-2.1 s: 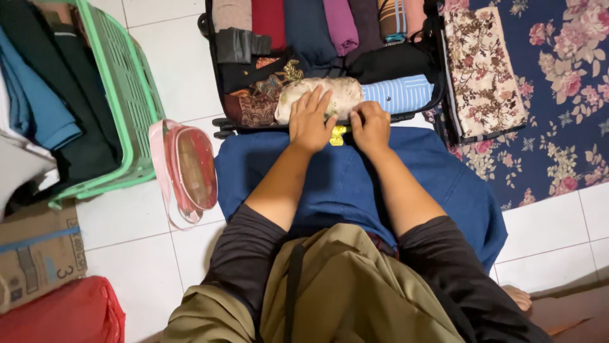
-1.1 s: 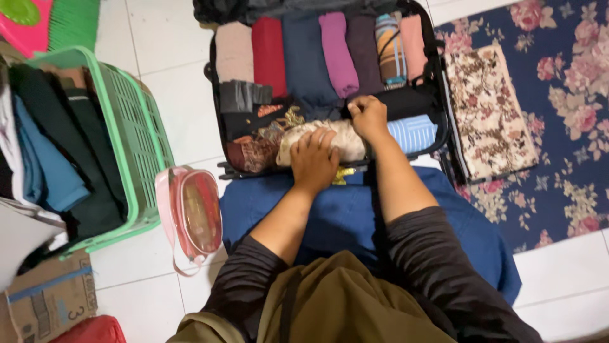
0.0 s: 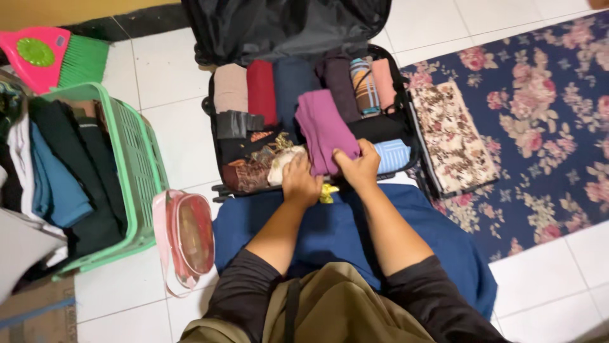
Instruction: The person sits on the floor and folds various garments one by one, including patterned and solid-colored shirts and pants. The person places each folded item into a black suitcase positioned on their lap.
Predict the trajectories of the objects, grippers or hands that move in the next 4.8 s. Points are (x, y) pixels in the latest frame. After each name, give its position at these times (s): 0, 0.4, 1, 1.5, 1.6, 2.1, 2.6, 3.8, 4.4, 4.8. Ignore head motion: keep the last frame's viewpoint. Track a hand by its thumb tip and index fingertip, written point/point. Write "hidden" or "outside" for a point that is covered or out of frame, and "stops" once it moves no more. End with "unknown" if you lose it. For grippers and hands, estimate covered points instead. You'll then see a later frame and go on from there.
magenta cloth: (325, 131) (307, 174) (306, 189) (332, 190) (337, 184) (296, 206) (306, 166) (313, 151) stops
left hand: (319, 172)/(312, 160) (305, 185)/(294, 167) (306, 198)/(313, 183) (296, 190)/(305, 174) (289, 185)/(301, 173) (277, 172)/(317, 168) (281, 143)/(318, 135) (310, 202)/(294, 181) (304, 201)/(291, 184) (304, 201)/(289, 183)
right hand: (336, 150)/(349, 150) (318, 218)/(327, 201) (326, 196)/(334, 186) (335, 197)/(342, 174) (341, 194)/(352, 165) (295, 242)/(294, 220) (321, 224)/(305, 208) (328, 196)/(329, 189) (315, 200)/(316, 194) (313, 227)/(316, 206)

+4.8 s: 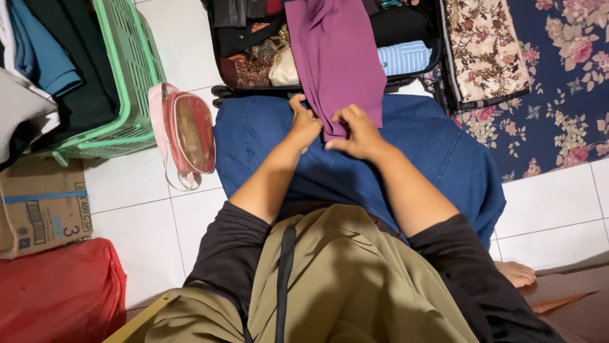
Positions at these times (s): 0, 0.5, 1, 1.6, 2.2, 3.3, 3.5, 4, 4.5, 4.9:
magenta cloth: (339, 62) (337, 65) (335, 68) (362, 75) (368, 94) (538, 18) (522, 13) (512, 27) (508, 31) (508, 31)
left hand: (321, 119)/(307, 98) (321, 120)/(317, 94) (328, 113)/(330, 107) (327, 77)/(299, 31) (312, 104)/(339, 100) outside (498, 2)/outside (492, 31)/outside (503, 64)/(516, 27) (442, 81)/(467, 58)
right hand: (332, 144)/(337, 121) (368, 99)/(371, 88) (338, 129)/(338, 122) (437, 61)/(414, 44) (391, 112)/(402, 85) (559, 88)/(583, 72) (535, 80)/(560, 72) (518, 94)/(533, 96) (501, 66)/(519, 50) (480, 74)/(503, 59)

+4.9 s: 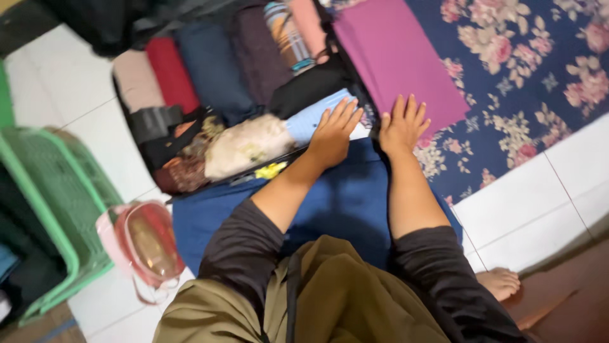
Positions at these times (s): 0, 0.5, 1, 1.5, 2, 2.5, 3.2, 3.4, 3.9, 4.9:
brown, orange and blue patterned cloth: (287, 36) (287, 36) (291, 28) (282, 42) (284, 137) (275, 167) (310, 156) (275, 170) (252, 169) (260, 147)
left hand: (345, 135)/(358, 110) (291, 155)/(294, 147) (300, 149)/(295, 136) (299, 150)/(293, 138) (262, 149)/(272, 137) (262, 179)/(260, 160) (250, 175)/(243, 156) (226, 181)/(253, 165) (224, 177)/(244, 162) (222, 164)/(244, 153)
right hand: (383, 113)/(400, 95) (291, 147)/(290, 143) (292, 52)/(307, 34) (284, 62)/(290, 59) (293, 156)/(288, 154) (291, 165)/(276, 168) (322, 159)/(304, 146) (283, 185)/(268, 167) (296, 169)/(289, 161) (280, 181)/(278, 168)

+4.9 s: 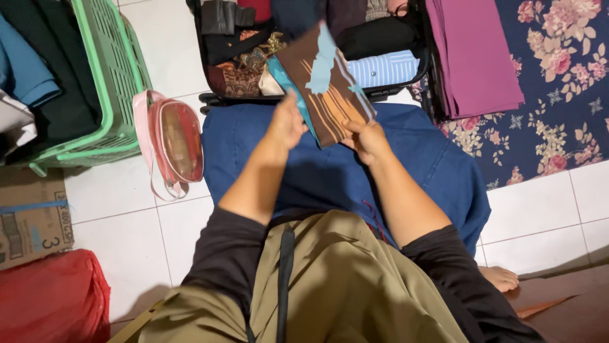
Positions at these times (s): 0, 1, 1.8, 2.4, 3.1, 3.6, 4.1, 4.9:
brown, orange and blue patterned cloth: (322, 88) (357, 113) (377, 152) (354, 117) (330, 85) (377, 94) (335, 97) (399, 111)
left hand: (292, 87)/(310, 85) (308, 104)/(320, 101) (330, 120)/(332, 113) (326, 108)/(348, 107) (364, 138)/(355, 88) (351, 114)/(343, 71) (330, 121)/(331, 118) (365, 84)/(374, 72)
right hand: (345, 118)/(343, 107) (399, 109)/(387, 92) (428, 132)/(397, 123) (320, 185)/(325, 177) (337, 133)/(345, 88) (405, 96)/(385, 90) (350, 102)/(361, 96) (423, 140)/(428, 108)

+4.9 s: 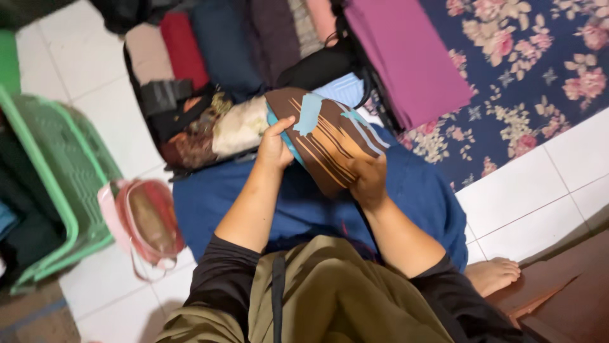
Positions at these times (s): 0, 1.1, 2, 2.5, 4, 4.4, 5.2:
brown, orange and blue patterned cloth: (325, 138) (398, 49) (417, 47) stops
salmon pink cloth: (322, 19) (322, 19) outside outside (303, 151) (318, 88) (298, 137)
left hand: (294, 118)/(301, 104) (384, 52)/(384, 30) (337, 91)/(334, 68) (339, 89)/(338, 61) (289, 152)/(289, 137) (269, 141)/(272, 127) (277, 147)/(296, 143)
right hand: (352, 161)/(349, 129) (423, 93)/(434, 83) (318, 24)/(325, 1) (322, 19)/(334, 7) (327, 154)/(303, 138) (312, 125)/(312, 83) (315, 138)/(315, 138)

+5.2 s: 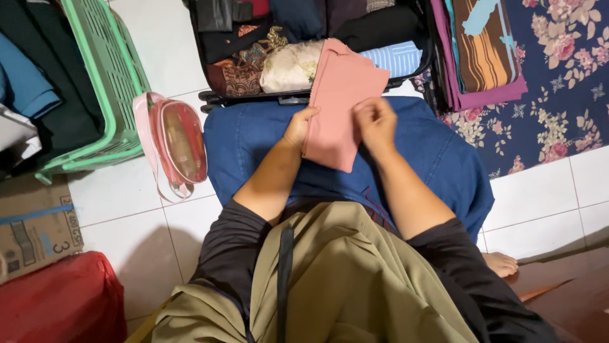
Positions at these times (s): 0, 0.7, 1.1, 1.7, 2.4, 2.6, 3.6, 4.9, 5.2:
salmon pink cloth: (341, 103) (331, 103) (336, 107) (338, 98) (344, 97) (345, 100) outside outside outside
left hand: (317, 108)/(336, 109) (311, 97)/(333, 91) (325, 110)/(343, 98) (317, 106)/(329, 98) (328, 120)/(335, 98) (329, 117)/(334, 94) outside (417, 59)/(433, 31) (364, 74)/(371, 47)
right hand: (360, 107)/(360, 108) (341, 143)/(337, 130) (374, 125)/(349, 88) (355, 129)/(349, 129) (371, 125)/(365, 124) (374, 134)/(358, 127) (476, 67)/(495, 41) (435, 43)/(467, 21) (377, 57)/(385, 42)

